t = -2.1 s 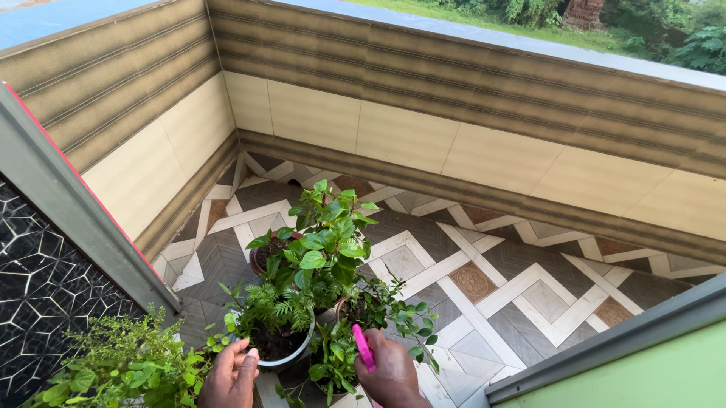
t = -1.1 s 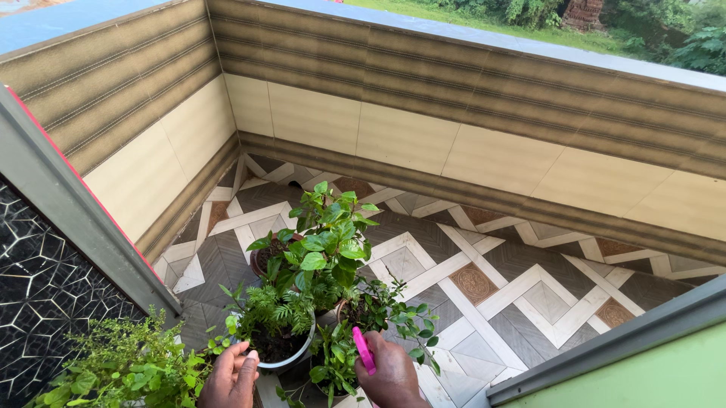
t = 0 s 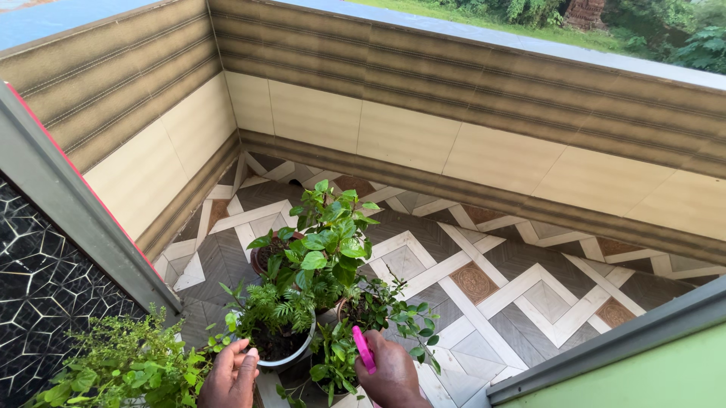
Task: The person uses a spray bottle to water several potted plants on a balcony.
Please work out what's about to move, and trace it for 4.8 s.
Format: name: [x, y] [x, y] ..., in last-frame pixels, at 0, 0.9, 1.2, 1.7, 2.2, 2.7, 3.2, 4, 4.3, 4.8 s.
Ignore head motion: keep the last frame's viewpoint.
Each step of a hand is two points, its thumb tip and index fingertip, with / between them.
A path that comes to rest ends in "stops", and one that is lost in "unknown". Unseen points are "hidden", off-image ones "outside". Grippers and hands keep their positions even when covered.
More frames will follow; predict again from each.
pink spray bottle: [366, 357] [367, 357] [367, 355] [377, 344] [378, 348] [356, 372] [347, 383] [361, 361] stops
right hand: [361, 358]/[365, 347] [358, 359]/[366, 347] [360, 359]/[365, 342] [369, 348]/[379, 340] [371, 349]/[376, 337] [353, 380]/[355, 362] [347, 392]/[346, 377] [361, 367]/[364, 351] stops

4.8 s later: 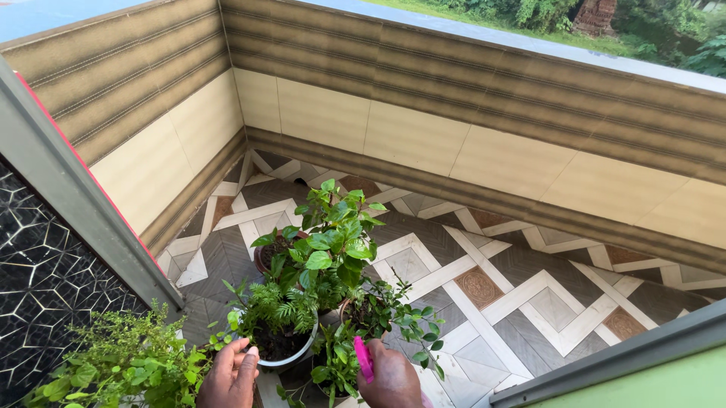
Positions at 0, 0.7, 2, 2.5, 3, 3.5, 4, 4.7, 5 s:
right hand: [366, 375]/[370, 355] [360, 374]/[368, 356] [360, 373]/[366, 356] [362, 365]/[368, 349] stops

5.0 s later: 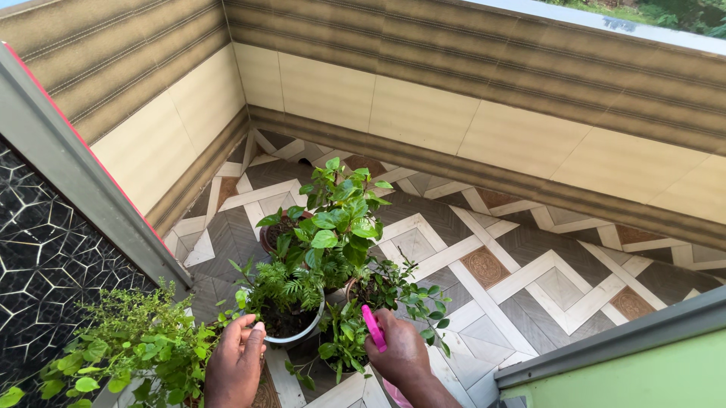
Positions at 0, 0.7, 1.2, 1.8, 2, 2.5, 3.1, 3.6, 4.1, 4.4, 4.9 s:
pink spray bottle: [375, 333] [376, 334] [376, 334] [377, 334] [377, 333] [387, 323] [393, 320] [364, 348] [353, 362] [337, 371] outside
left hand: [260, 327]/[251, 318] [260, 327]/[251, 319] [259, 327]/[251, 319] [260, 327]/[252, 319] [260, 328]/[252, 318] [262, 327]/[253, 318] [260, 325]/[251, 318] [260, 325]/[251, 315] [255, 322]/[249, 314] [75, 366]/[74, 351] outside/[89, 406]
right hand: [371, 338]/[378, 327] [371, 339]/[378, 328] [371, 340]/[378, 328] [373, 339]/[377, 329] [372, 338]/[377, 331] [382, 324]/[386, 313] [385, 323]/[392, 317] [362, 356]/[364, 344] [352, 373]/[349, 356] [330, 383]/[333, 368] outside

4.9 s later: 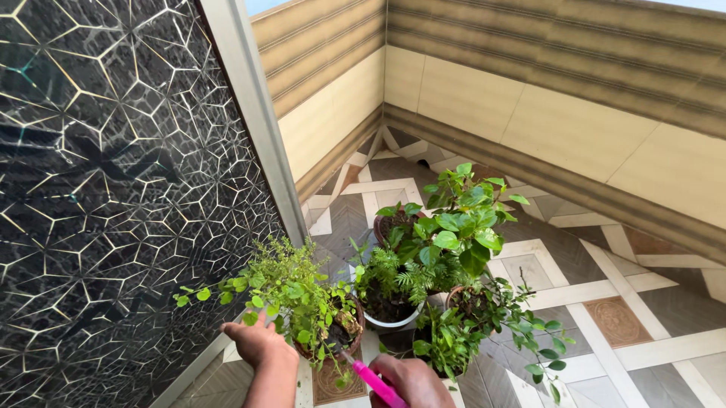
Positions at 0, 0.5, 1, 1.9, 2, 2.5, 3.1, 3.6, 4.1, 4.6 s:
pink spray bottle: [383, 390] [392, 393] [414, 375] [483, 341] [492, 336] [493, 330] [498, 328] stops
left hand: [220, 328]/[243, 322] [220, 331]/[246, 326] [223, 323]/[245, 307] [340, 277]/[352, 276] [345, 276]/[354, 276] [390, 298]/[370, 284] stops
right hand: [379, 387]/[372, 382] [387, 401]/[383, 383] [407, 384]/[402, 367] [475, 349]/[485, 344] [483, 342]/[488, 332] [488, 336]/[494, 329] [491, 334]/[499, 322] stops

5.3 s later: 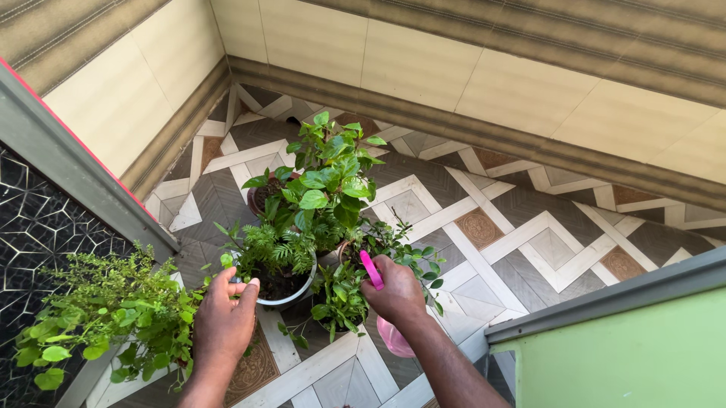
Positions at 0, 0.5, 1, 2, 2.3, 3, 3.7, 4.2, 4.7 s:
pink spray bottle: [374, 275] [378, 272] [409, 282] [384, 263] [387, 263] [378, 269] stops
right hand: [366, 285]/[372, 268] [370, 282]/[377, 268] [404, 292]/[409, 291] [370, 269]/[373, 260] [373, 268]/[374, 262] [358, 273]/[362, 261] [360, 274]/[366, 264] stops

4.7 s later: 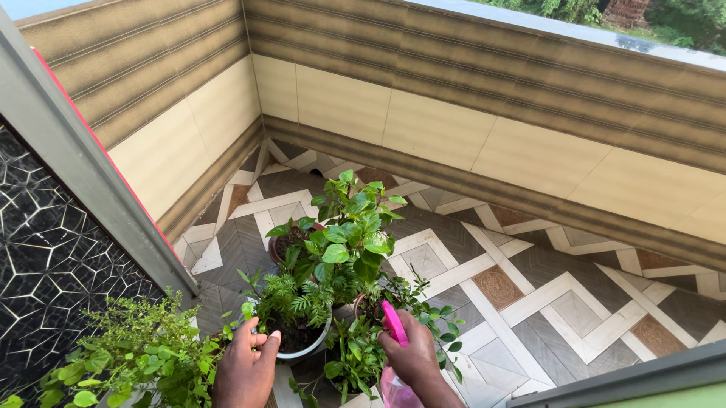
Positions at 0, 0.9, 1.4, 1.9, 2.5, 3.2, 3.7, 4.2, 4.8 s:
pink spray bottle: [397, 330] [397, 329] [399, 328] [402, 325] [384, 334] [356, 346] [318, 367] [302, 378] [304, 378]
left hand: [277, 336]/[252, 320] [276, 335]/[250, 318] [271, 332]/[246, 318] [270, 331]/[245, 318] [270, 331]/[246, 316] outside [222, 324]/[188, 331] [231, 329]/[184, 321] [234, 329]/[188, 323]
right hand: [380, 334]/[385, 327] [381, 335]/[385, 325] [382, 334]/[387, 324] [387, 330]/[392, 323] [372, 340]/[374, 331] [341, 355]/[345, 337] [294, 373]/[299, 348] [278, 388]/[283, 359] [280, 388]/[285, 357]

